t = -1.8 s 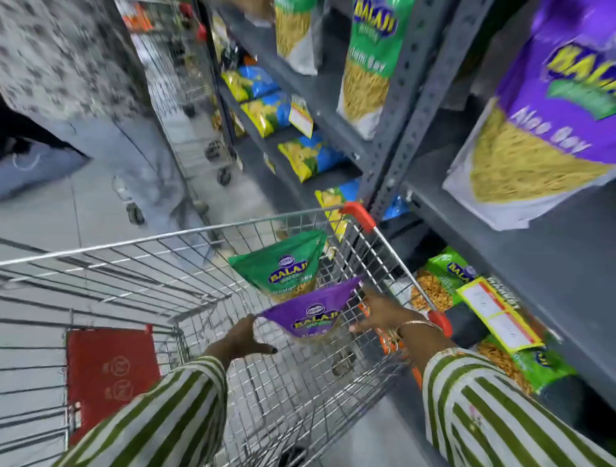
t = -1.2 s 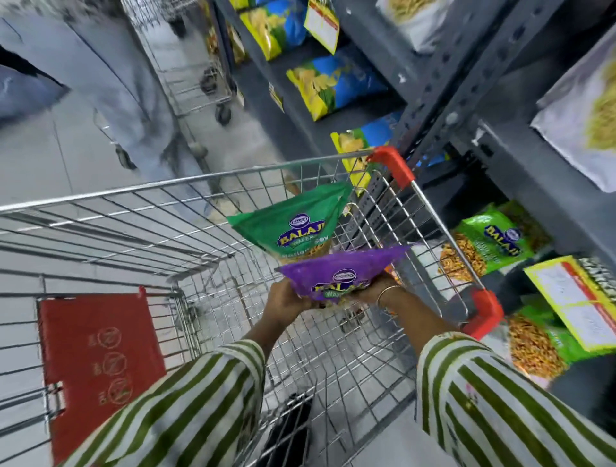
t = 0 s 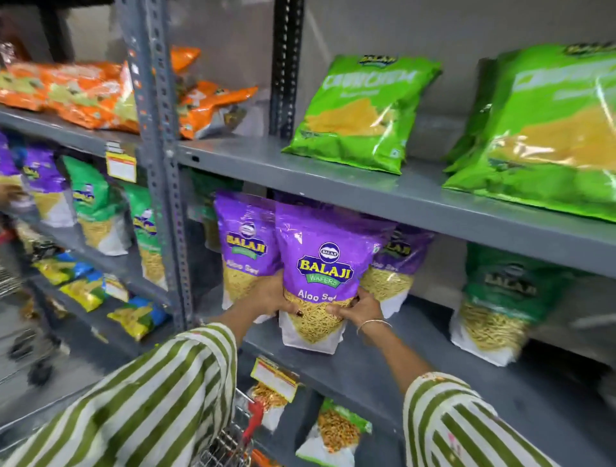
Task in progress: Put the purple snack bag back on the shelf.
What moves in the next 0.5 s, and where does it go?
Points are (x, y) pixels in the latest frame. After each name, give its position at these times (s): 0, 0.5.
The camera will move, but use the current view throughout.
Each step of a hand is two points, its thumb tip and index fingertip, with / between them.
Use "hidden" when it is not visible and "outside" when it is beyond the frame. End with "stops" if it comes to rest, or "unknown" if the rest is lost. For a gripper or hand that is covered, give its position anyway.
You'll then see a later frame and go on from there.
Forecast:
purple Aloo Sev snack bag: (321, 277) (338, 281)
left hand: (300, 317)/(293, 276) (313, 310)/(306, 277)
right hand: (324, 312)/(337, 295) (336, 310)/(353, 294)

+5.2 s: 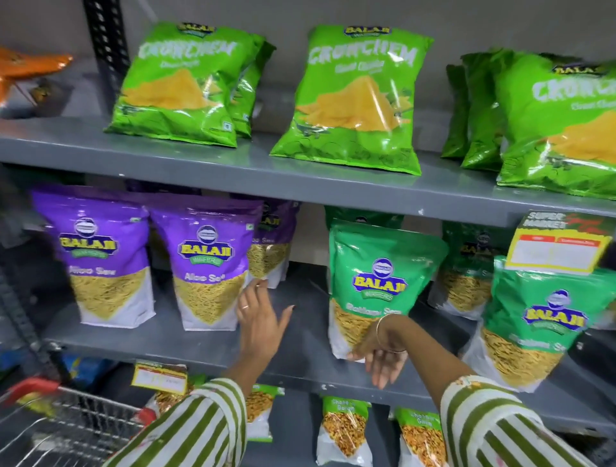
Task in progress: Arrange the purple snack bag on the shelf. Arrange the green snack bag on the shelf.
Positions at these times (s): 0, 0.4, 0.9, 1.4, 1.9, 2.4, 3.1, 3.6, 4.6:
purple Aloo Sev snack bag: (207, 262) (209, 263) (229, 273) (231, 274) (238, 273) (232, 274) (242, 276) stops
left hand: (295, 313)/(268, 287) (211, 307)/(188, 293) (220, 320)/(200, 304) (225, 320)/(205, 305) (228, 319)/(208, 306) (223, 321)/(201, 306) (229, 319)/(209, 305) (317, 353)/(300, 313) (356, 345)/(334, 320)
right hand: (345, 358)/(372, 374) (225, 299)/(243, 277) (238, 314)/(249, 294) (267, 258)/(273, 254) (245, 327)/(261, 310) (238, 326)/(256, 310) (245, 327)/(267, 312) (362, 381)/(381, 392) (378, 350)/(389, 328)

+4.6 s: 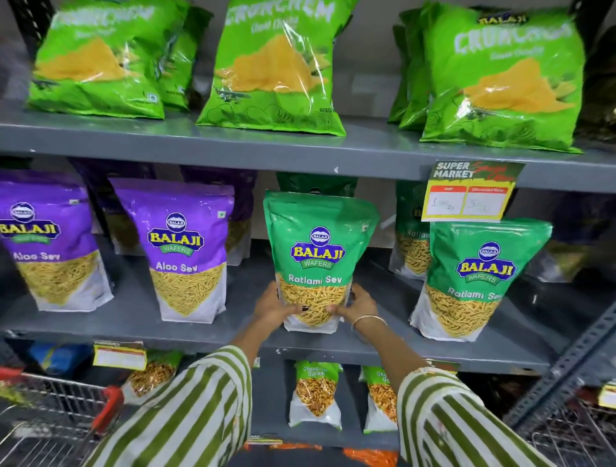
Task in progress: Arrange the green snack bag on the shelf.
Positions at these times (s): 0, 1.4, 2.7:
green Ratlami Sev snack bag: (316, 262) (302, 272) (302, 272)
left hand: (305, 310)/(287, 289) (438, 320)/(411, 301) (51, 275)/(38, 264)
right hand: (326, 313)/(340, 292) (460, 328)/(477, 319) (72, 283)/(101, 271)

